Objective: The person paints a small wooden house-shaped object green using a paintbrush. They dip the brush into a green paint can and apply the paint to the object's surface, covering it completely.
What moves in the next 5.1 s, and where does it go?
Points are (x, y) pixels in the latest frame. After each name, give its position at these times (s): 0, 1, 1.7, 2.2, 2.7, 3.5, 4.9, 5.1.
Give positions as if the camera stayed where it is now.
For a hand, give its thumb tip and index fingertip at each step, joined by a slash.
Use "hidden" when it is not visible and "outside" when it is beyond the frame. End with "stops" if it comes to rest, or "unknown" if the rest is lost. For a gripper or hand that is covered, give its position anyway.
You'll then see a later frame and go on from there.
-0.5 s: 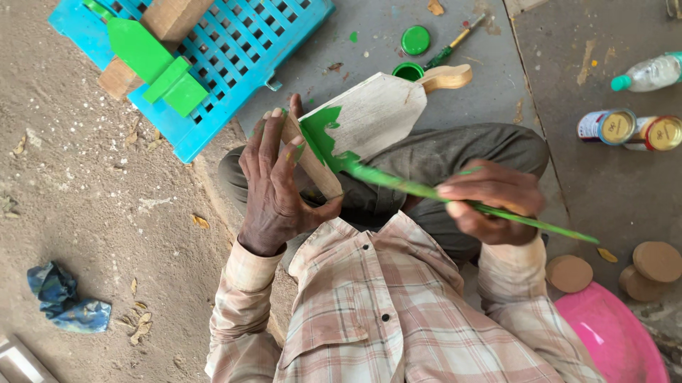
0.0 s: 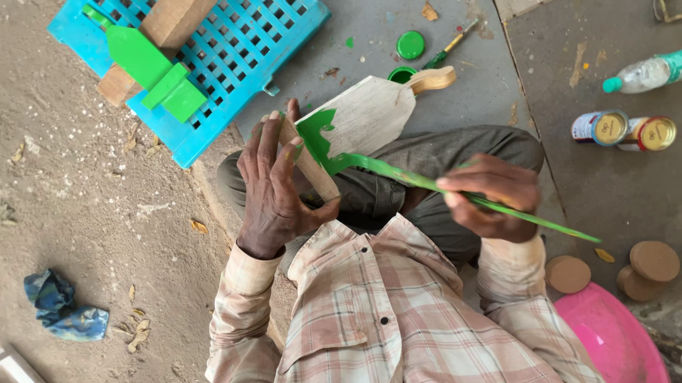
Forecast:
partly painted white wooden house-shaped piece: (350, 128) (337, 124) (300, 133) (302, 133) (309, 131) (340, 131) stops
long green paintbrush: (467, 197) (490, 193) (439, 101) (446, 106) (474, 116) (474, 165) (454, 185) (484, 183)
left hand: (337, 194)/(296, 138) (331, 199)/(283, 139) (302, 193)/(247, 148) (305, 195)/(251, 146) (310, 195)/(258, 144) (335, 199)/(293, 147) stops
right hand: (448, 193)/(442, 186) (477, 187)/(476, 176) (425, 96)/(429, 91) (433, 100)/(437, 98) (463, 108)/(463, 105) (467, 162)/(465, 150) (445, 188)/(439, 179) (469, 176)/(466, 167)

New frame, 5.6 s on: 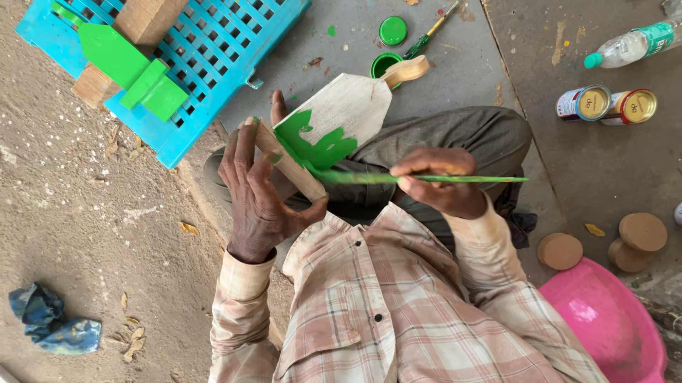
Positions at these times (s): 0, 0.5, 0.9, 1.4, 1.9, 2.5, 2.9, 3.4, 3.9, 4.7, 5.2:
partly painted white wooden house-shaped piece: (328, 122) (327, 124) (330, 133) (333, 137) (335, 136) (336, 136) (335, 135) (339, 131) stops
long green paintbrush: (418, 179) (435, 186) (417, 189) (431, 191) (424, 188) (434, 197) (433, 197) (444, 192) (441, 193) (447, 169) (463, 160)
left hand: (323, 191)/(273, 150) (322, 195)/(264, 158) (323, 195)/(259, 168) (326, 201)/(259, 176) (326, 199)/(265, 175) (329, 201)/(265, 175) (328, 202)/(263, 175) (329, 193)/(270, 169) (331, 191)/(278, 161) (335, 195)/(294, 153) (334, 193)/(295, 155)
right hand: (406, 183)/(397, 173) (423, 186)/(416, 181) (408, 195)/(400, 188) (425, 196)/(416, 186) (425, 196)/(419, 185) (427, 205)/(418, 196) (429, 203)/(420, 192) (444, 196)/(438, 182) (431, 193)/(425, 182) (428, 165)/(425, 157) (445, 153)/(441, 145)

